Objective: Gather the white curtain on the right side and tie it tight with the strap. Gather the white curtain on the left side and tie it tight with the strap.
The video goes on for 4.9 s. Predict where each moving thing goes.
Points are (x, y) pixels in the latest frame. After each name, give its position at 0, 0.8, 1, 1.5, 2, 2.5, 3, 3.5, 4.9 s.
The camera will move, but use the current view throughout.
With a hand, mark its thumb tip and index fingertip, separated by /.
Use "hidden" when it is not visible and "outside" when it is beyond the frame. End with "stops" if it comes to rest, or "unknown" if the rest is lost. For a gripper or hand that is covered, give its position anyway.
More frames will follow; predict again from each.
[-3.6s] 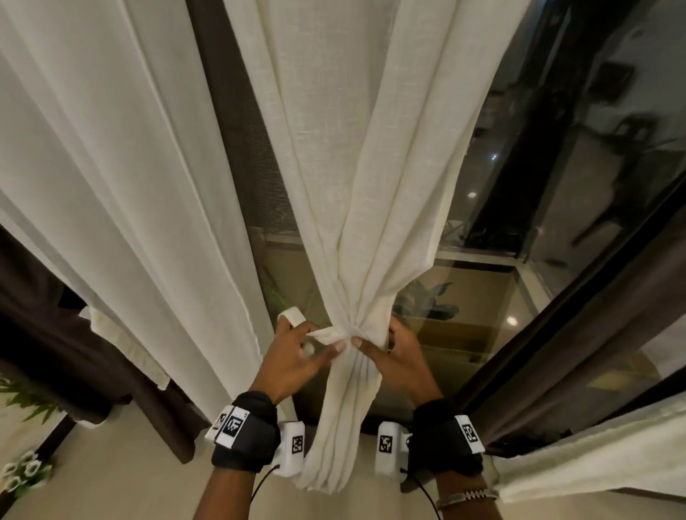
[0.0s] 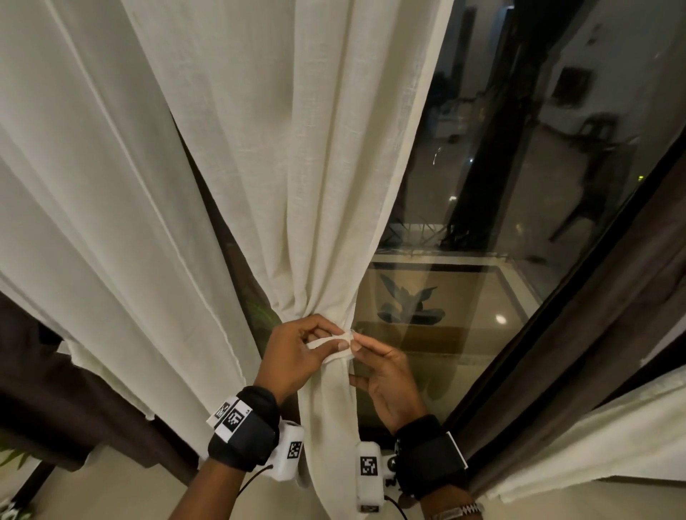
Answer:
white sheer curtain: (316, 182) (305, 161) (307, 135) (187, 235) stops
white sheer curtain: (118, 225) (118, 225) (118, 225) (118, 225) (118, 225) outside (17, 191) (51, 201) (1, 162)
left hand: (344, 344)/(341, 336) (263, 234)/(243, 219) (229, 227)/(230, 241) (256, 289)/(256, 284) (121, 316)/(84, 307) (159, 336)/(177, 318) (123, 317)/(119, 309) (16, 323)/outside (98, 307)/(92, 279)
right hand: (362, 342)/(354, 341) (356, 223)/(388, 199) (394, 207)/(393, 205) (323, 277)/(329, 305) (160, 284)/(222, 244) (118, 302)/(172, 273) (138, 295)/(156, 280) (178, 293)/(172, 302) (76, 318)/(73, 290)

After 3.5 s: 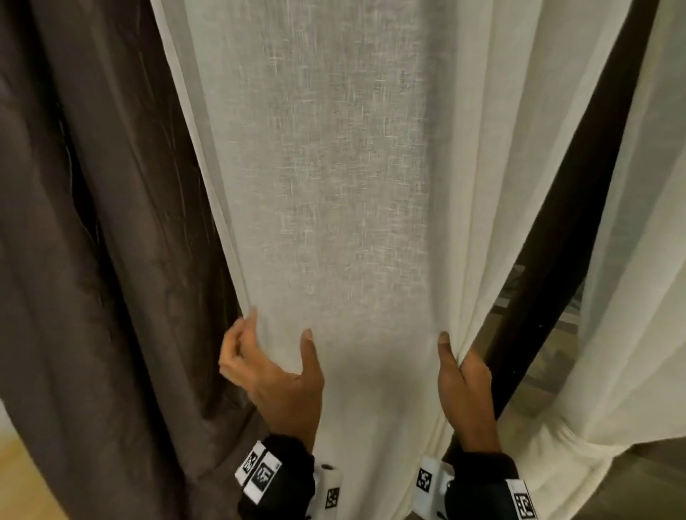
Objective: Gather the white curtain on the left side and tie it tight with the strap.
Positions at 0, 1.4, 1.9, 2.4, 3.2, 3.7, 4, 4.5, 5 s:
white sheer curtain: (370, 225) (377, 187) (365, 223) (384, 242) (414, 250) (399, 257) (384, 260) (365, 245) (358, 248)
white fabric strap: hidden hidden hidden hidden (378, 379) (371, 380) (374, 385) (379, 391) (388, 429)
left hand: (311, 333)/(261, 309) (389, 338)/(374, 304) (372, 336)/(376, 331) (390, 434)/(384, 383) (372, 411)/(383, 412) (392, 410)/(375, 355) (409, 396)/(406, 386) (364, 366)/(370, 364) (356, 371)/(360, 379)
right hand: (443, 334)/(433, 342) (350, 338)/(350, 309) (376, 357)/(407, 314) (355, 373)/(385, 334) (386, 358)/(379, 354) (373, 385)/(361, 372) (344, 414)/(348, 383) (376, 404)/(379, 378) (390, 444)/(383, 413)

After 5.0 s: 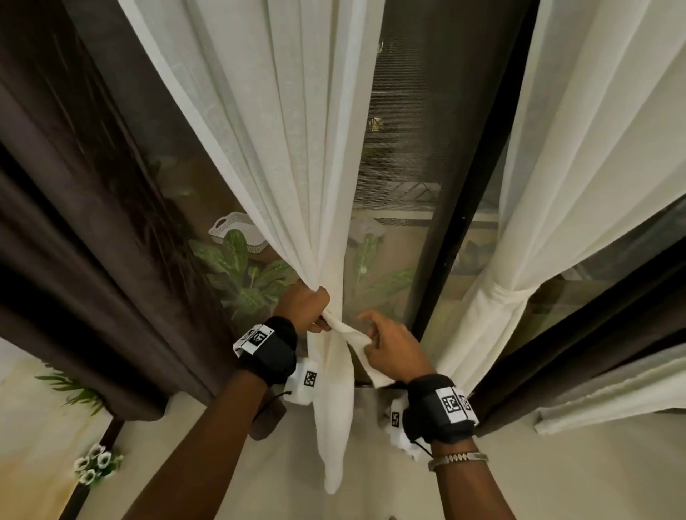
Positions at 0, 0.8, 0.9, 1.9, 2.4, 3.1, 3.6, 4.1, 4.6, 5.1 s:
white sheer curtain: (295, 172) (300, 175) (299, 171) (284, 190) (320, 181) (340, 175) (333, 181) (327, 179) (317, 184) (303, 169)
white fabric strap: (356, 341) (372, 316) (379, 316) (330, 327) (326, 317) (336, 309) (337, 313) (340, 315) (341, 323) (336, 319)
left hand: (322, 296)/(326, 303) (326, 307)/(328, 321) (329, 314)/(326, 312) (322, 297)/(308, 299) (322, 317)/(315, 321) (333, 345)/(339, 325) (334, 324)/(319, 319) (334, 325)/(335, 333) (329, 325)/(326, 337) (312, 280)/(304, 317)
right hand: (367, 348)/(354, 326) (414, 320)/(413, 329) (415, 322)/(415, 330) (339, 342)/(337, 314) (342, 318)/(351, 297) (350, 303)/(359, 289) (345, 311)/(349, 303) (339, 315)/(343, 310) (332, 322)/(339, 325) (342, 333)/(339, 298)

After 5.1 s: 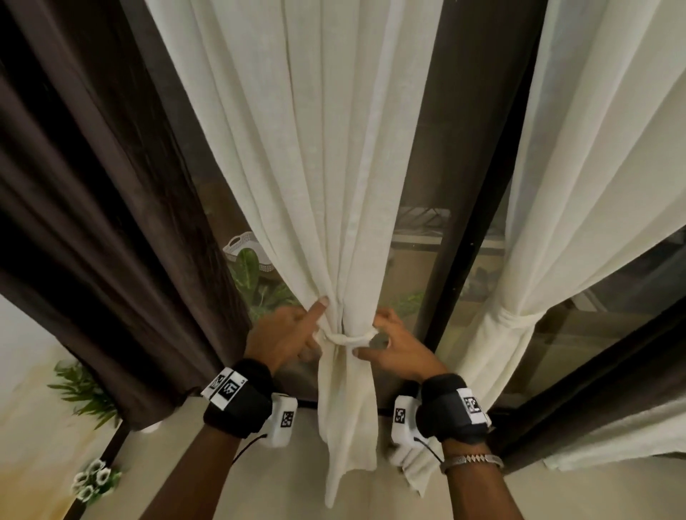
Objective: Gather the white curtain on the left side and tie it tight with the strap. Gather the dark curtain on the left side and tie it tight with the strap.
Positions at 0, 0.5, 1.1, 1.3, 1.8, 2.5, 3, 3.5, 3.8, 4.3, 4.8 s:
white sheer curtain: (322, 193) (302, 88) (312, 67) outside stops
dark brown curtain: (107, 214) (107, 214) (107, 214) (107, 214) (107, 214) outside outside outside outside outside outside
white fabric strap: (347, 338) (335, 303) (335, 303) (335, 303) (335, 303) hidden hidden hidden hidden hidden hidden
left hand: (326, 297)/(316, 334) (271, 150)/(248, 149) (253, 174)/(249, 194) (249, 205)/(241, 197) (118, 230)/(119, 227) (107, 198)/(93, 185) (114, 224)/(117, 216) (42, 192)/(26, 175) (51, 219)/(54, 190) outside outside
right hand: (353, 351)/(351, 317) (381, 128)/(375, 128) (429, 155)/(437, 175) (329, 213)/(336, 234) (141, 225)/(146, 215) (167, 171)/(186, 184) (121, 199)/(139, 190) (90, 181)/(116, 184) (11, 182)/(53, 189) (58, 183)/(70, 188) (63, 177)/(86, 175)

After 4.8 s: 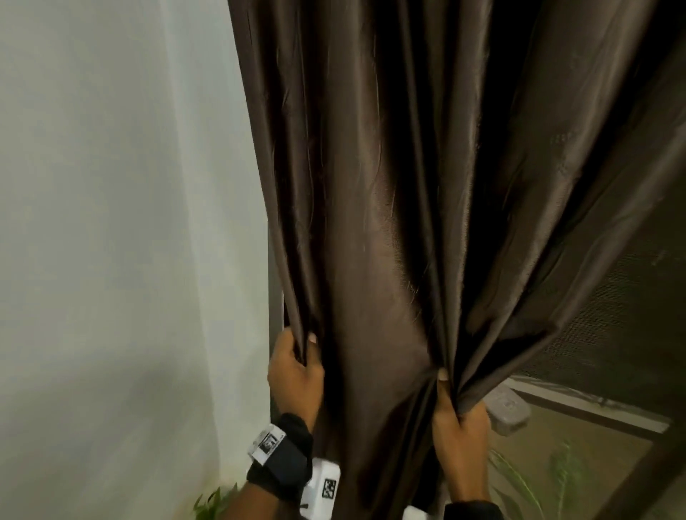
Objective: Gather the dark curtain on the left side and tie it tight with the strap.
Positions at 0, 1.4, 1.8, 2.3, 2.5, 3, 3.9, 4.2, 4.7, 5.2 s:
dark brown curtain: (429, 225) (447, 305) (450, 316) (445, 319) (445, 319) (452, 323) stops
dark brown fabric strap: hidden (362, 495) (374, 461) (378, 465) (379, 464) (382, 472) (373, 458) (373, 474) (394, 481) (401, 477)
left hand: (310, 336)/(309, 335) (407, 454)/(409, 437) (371, 465)/(368, 458) (384, 500)/(388, 494) (381, 498)/(394, 486) (405, 478)/(404, 483) (386, 483)/(376, 493) (388, 484)/(391, 484) (405, 484)/(403, 471) (424, 509)/(428, 500)
right hand: (446, 369)/(441, 358) (388, 441)/(400, 417) (406, 441)/(399, 425) (394, 452)/(388, 433) (389, 454)/(384, 440) (387, 440)/(395, 421) (383, 452)/(383, 434) (376, 461)/(373, 442) (384, 448)/(398, 420) (390, 440)/(397, 429)

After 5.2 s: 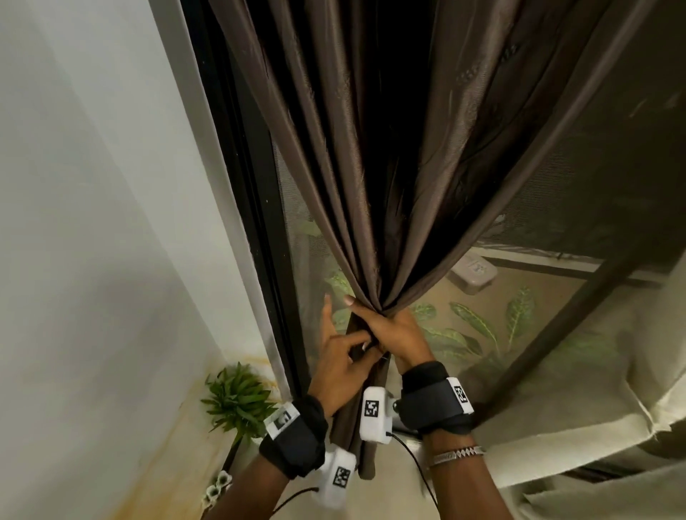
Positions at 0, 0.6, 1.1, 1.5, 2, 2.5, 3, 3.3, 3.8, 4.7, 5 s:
dark brown curtain: (402, 177) (369, 178) (385, 182) (386, 186) (380, 186) (377, 180) (371, 177) (376, 177) (386, 181) (377, 179) (373, 164)
dark brown fabric strap: (360, 327) (372, 320) (377, 327) (374, 329) (379, 332) (382, 322) (381, 316) (387, 316) (386, 319) (377, 313) (364, 306)
left hand: (382, 348)/(386, 341) (370, 322)/(374, 321) (360, 333)/(373, 334) (377, 346)/(378, 330) (371, 344)/(382, 331) (366, 327)/(359, 313) (365, 316)/(363, 319) (371, 318)/(366, 318) (375, 325)/(380, 315) (364, 313)/(368, 308) (356, 306)/(357, 311)
right hand: (346, 299)/(354, 289) (383, 331)/(376, 316) (393, 323)/(405, 340) (391, 318)/(383, 329) (385, 324)/(376, 335) (391, 309)/(381, 315) (396, 316)/(378, 315) (393, 320)/(393, 327) (387, 319)/(393, 306) (384, 286)/(366, 294) (372, 295)/(382, 279)

